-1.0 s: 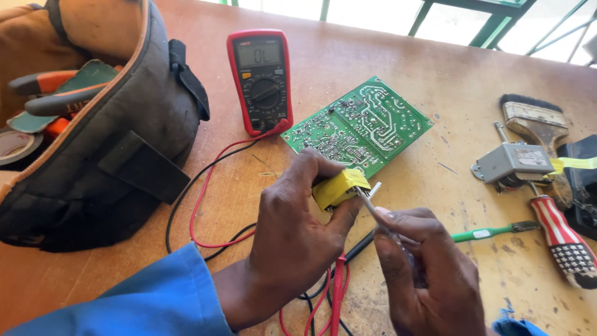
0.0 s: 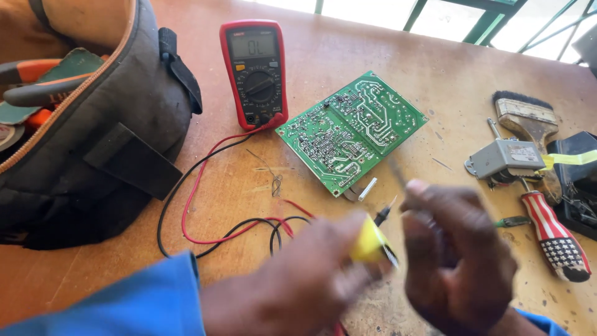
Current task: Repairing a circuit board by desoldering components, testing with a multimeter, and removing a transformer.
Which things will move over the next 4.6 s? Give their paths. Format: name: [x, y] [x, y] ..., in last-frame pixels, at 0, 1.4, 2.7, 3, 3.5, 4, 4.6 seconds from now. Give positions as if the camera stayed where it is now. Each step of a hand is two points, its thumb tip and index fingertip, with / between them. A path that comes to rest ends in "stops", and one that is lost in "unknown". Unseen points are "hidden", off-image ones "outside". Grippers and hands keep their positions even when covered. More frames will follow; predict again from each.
yellow-taped transformer: [370, 243] [331, 190] [339, 199] [344, 199] [340, 202] [344, 194] [333, 181]
small screwdriver with clear purple handle: [424, 215] [393, 231] [389, 239] [401, 246] [382, 233] [409, 233] [398, 236]
left hand: [387, 257]/[363, 251] [350, 203]/[328, 204] [354, 212]/[333, 210] [359, 213]/[335, 209] [367, 229]/[344, 246] [361, 205]/[333, 212] [347, 197]/[318, 197]
right hand: [417, 218]/[420, 198] [380, 237]/[379, 205] [378, 233]/[369, 211] [374, 243]/[370, 215] [381, 245]/[386, 232] [400, 237]/[409, 223] [388, 236]/[387, 223]

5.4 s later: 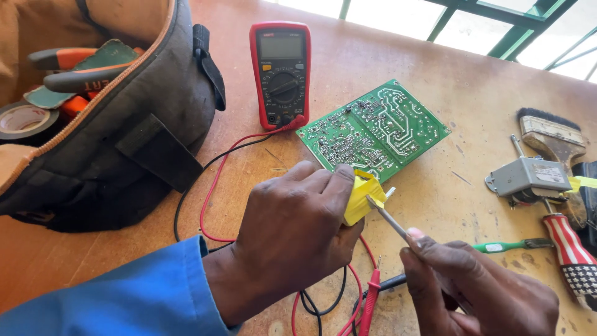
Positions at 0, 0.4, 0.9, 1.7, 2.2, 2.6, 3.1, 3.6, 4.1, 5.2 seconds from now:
yellow-taped transformer: [361, 197] [363, 207] [369, 209] [360, 196] [356, 207] [352, 216] [354, 219] [373, 249] [379, 224] [377, 215]
small screwdriver with clear purple handle: [418, 247] [415, 251] [408, 249] [408, 241] [401, 247] [398, 256] [396, 257] [447, 235] [415, 300] [415, 237]
left hand: [351, 213]/[342, 190] [356, 226]/[343, 208] [377, 224]/[349, 223] [360, 211]/[342, 200] [368, 219]/[342, 222] [353, 239]/[346, 224] [358, 250]/[366, 239] [385, 273]/[386, 253] [376, 251]/[393, 224] [369, 178]/[390, 198]
right hand: [409, 239]/[411, 249] [402, 240]/[402, 251] [409, 250]/[405, 243] [402, 249]/[394, 213] [399, 253]/[383, 216] [385, 264]/[379, 231] [386, 265]/[377, 239] [389, 270]/[400, 219] [385, 290]/[375, 268] [379, 249]/[379, 233]

